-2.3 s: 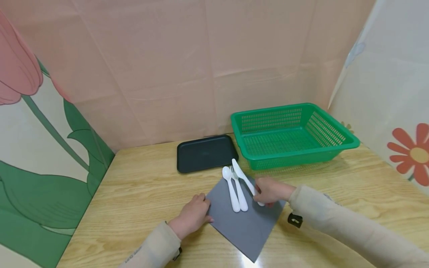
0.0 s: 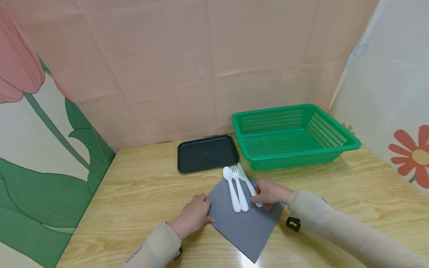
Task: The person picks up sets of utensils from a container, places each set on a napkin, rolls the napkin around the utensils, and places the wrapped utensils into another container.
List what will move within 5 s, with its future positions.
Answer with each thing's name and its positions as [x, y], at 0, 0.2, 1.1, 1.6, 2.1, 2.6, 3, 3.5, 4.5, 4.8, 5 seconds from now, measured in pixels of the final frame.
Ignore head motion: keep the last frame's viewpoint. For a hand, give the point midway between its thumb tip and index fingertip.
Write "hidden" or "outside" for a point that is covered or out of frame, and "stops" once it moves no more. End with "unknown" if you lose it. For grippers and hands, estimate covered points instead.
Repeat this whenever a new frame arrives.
left hand: [220, 214] [220, 214] [220, 214] [220, 214] [220, 214] [220, 214] [222, 214] [230, 222] [231, 224] [233, 222] [231, 218]
right hand: [263, 201] [262, 201] [259, 197] [258, 197] [257, 197] [258, 197] [269, 206] [280, 219] [277, 214] [277, 209] [276, 206]

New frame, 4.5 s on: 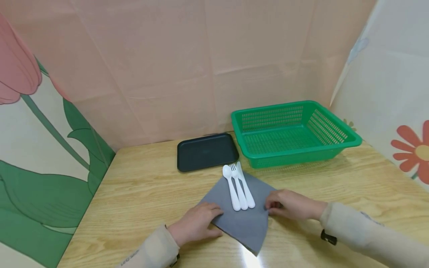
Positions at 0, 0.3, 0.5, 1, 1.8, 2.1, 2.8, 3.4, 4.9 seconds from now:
gray cloth napkin: [243, 212] [243, 211] [242, 209] [242, 207] [241, 202] [241, 198] stops
left hand: [231, 223] [232, 220] [230, 216] [226, 210] [225, 204] [226, 204] [226, 202] [225, 202] [235, 202]
right hand: [276, 213] [276, 207] [275, 204] [275, 209] [273, 207] [274, 202] [276, 199] [275, 200] [262, 199]

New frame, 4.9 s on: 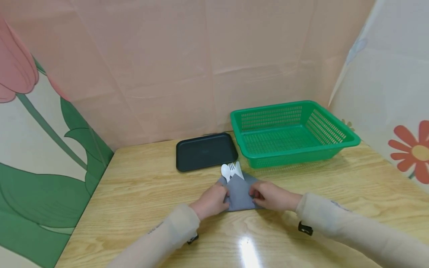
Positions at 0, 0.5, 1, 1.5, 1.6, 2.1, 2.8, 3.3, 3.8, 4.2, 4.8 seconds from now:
left hand: [235, 202] [237, 203] [238, 204] [238, 204] [238, 204] [239, 203] [246, 200] stops
right hand: [261, 199] [261, 200] [260, 202] [260, 202] [260, 200] [260, 198] [260, 199] [280, 191] [286, 195] [282, 191] [271, 186]

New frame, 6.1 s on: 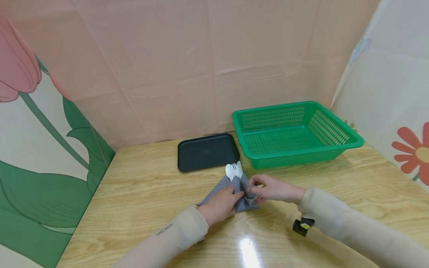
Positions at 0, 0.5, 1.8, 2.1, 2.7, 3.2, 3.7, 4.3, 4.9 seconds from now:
left hand: [249, 202] [248, 202] [240, 205] [244, 207] [238, 202] [237, 203] [241, 201] stops
right hand: [257, 191] [256, 192] [249, 196] [252, 202] [249, 206] [251, 203] [252, 200] [249, 200] [249, 201]

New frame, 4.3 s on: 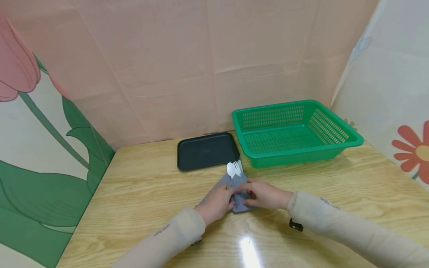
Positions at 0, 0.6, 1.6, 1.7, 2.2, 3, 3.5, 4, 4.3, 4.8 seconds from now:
gray cloth napkin: [237, 194] [236, 194] [228, 196] stops
left hand: [242, 200] [241, 201] [210, 202] [208, 204] [207, 204] [208, 199] [210, 195] [214, 192] [217, 190] [223, 186]

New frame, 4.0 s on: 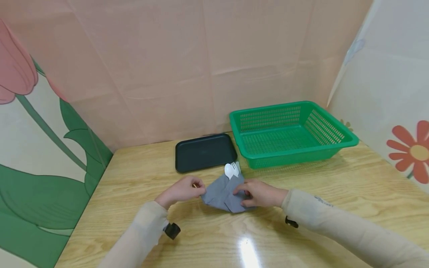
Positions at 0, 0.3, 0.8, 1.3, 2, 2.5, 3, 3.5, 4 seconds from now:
gray cloth napkin: [228, 195] [228, 195] [229, 194] [231, 194] [233, 195] [236, 195] stops
left hand: [212, 193] [215, 191] [220, 186] [225, 185] [233, 183] [239, 181] [243, 182] [248, 182] [252, 182]

